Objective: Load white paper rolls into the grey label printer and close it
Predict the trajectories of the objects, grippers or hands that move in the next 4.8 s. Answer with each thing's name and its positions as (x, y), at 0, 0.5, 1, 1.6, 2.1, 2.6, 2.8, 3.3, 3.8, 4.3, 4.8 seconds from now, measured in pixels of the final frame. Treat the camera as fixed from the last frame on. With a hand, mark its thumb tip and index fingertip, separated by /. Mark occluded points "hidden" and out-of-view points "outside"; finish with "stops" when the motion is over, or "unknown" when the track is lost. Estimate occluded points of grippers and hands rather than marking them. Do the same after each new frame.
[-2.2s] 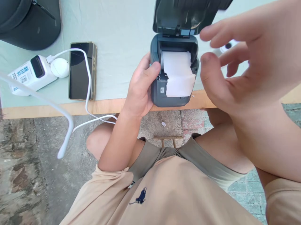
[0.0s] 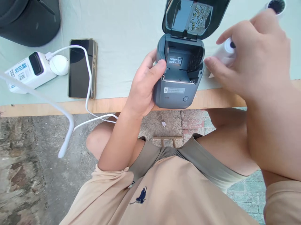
thick white paper roll with narrow core: (224, 54) (253, 30) (196, 53) (183, 65) (185, 72) (188, 75) (185, 75) (183, 99) (181, 99) (182, 98) (178, 99)
left hand: (164, 57)/(173, 49) (164, 56)/(173, 49) (171, 59)/(181, 53) (169, 64)/(175, 50) (183, 80)/(174, 49) (181, 82)/(175, 50) (179, 85)/(173, 49) (179, 84)/(175, 49) (173, 70)/(174, 50) (156, 55)/(177, 48) (154, 51)/(173, 47)
right hand: (208, 64)/(223, 38) (254, 31)/(248, 7) (197, 65)/(198, 43) (198, 63)/(192, 60) (187, 88)/(192, 66) unknown

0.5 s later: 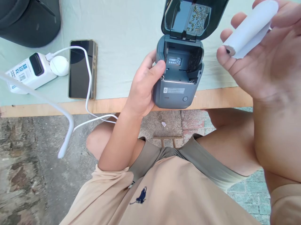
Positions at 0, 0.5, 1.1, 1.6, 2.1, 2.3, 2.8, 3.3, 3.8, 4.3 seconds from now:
thick white paper roll with narrow core: (251, 29) (194, 53) (182, 65) (183, 72) (186, 76) (184, 76) (181, 99) (180, 99) (180, 98) (177, 99)
left hand: (163, 57)/(171, 49) (170, 60)/(179, 53) (168, 64)/(173, 50) (182, 81)/(172, 49) (180, 82)/(174, 50) (177, 85)/(172, 49) (177, 84)/(173, 49) (172, 70)/(173, 50) (154, 55)/(175, 49) (153, 51)/(171, 47)
right hand: (252, 31)/(246, 7) (195, 65)/(196, 43) (196, 63)/(190, 60) (186, 89)/(190, 66) unknown

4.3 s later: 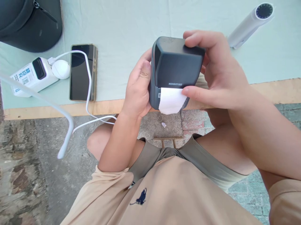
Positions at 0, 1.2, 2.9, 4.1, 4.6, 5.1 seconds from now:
thin white paper roll with wide black core: (251, 26) (251, 26) (251, 26) hidden (168, 68) (176, 69)
thick white paper roll with narrow core: (172, 100) (180, 69) (217, 52) (214, 53) stops
left hand: (149, 55)/(166, 51) (157, 58)/(171, 51) (155, 58)/(167, 51) (158, 60)/(172, 52) (156, 62)/(165, 50) (174, 85)/(167, 50)

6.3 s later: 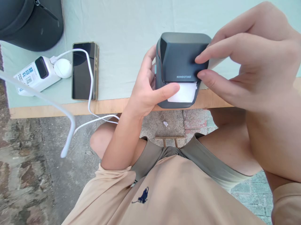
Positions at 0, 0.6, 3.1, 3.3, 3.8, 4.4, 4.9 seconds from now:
thin white paper roll with wide black core: (182, 92) (180, 96) (258, 23) (254, 27) stops
thick white paper roll with narrow core: (215, 62) (215, 62) (215, 62) (215, 62) (212, 58) (204, 48) (183, 67)
left hand: (178, 83)/(171, 46) (173, 71)/(178, 51) (165, 59)/(177, 42) (164, 60)/(176, 39) (166, 59)/(177, 38) (170, 60)/(178, 42) (163, 59)/(174, 46)
right hand: (207, 78)/(198, 63) (201, 80)/(197, 58) (244, 46)/outside (250, 45)/outside unknown

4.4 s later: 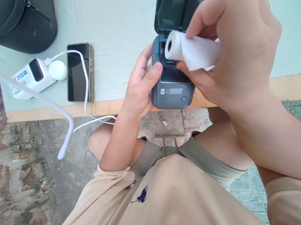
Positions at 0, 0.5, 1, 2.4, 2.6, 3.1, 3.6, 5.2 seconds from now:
thick white paper roll with narrow core: (192, 50) (177, 67) (176, 73) (175, 99) (175, 99) (176, 98) (175, 97) (249, 28)
left hand: (162, 61)/(170, 42) (156, 60)/(167, 46) (176, 81)/(163, 41) (166, 70)/(167, 41) (168, 74)/(166, 41) (148, 57)/(161, 34) (145, 51)/(160, 31) (160, 61)/(167, 37)
right hand: (185, 60)/(186, 36) (186, 74)/(184, 67) (181, 92)/(191, 59) (188, 78)/(186, 34) (187, 81)/(184, 39) (203, 69)/(192, 32) (196, 86)/(199, 32) (227, 53)/(236, 16)

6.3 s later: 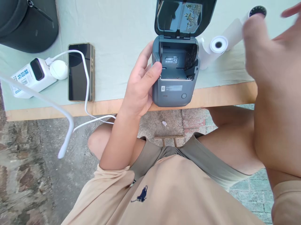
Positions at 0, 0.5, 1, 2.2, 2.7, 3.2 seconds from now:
thin white paper roll with wide black core: (242, 26) hidden hidden (177, 70) (178, 85) (178, 88)
left hand: (161, 62)/(164, 34) (159, 61)/(170, 41) (165, 68)/(163, 35) (176, 81)/(164, 39) (174, 84)/(161, 38) (174, 88)/(163, 41)

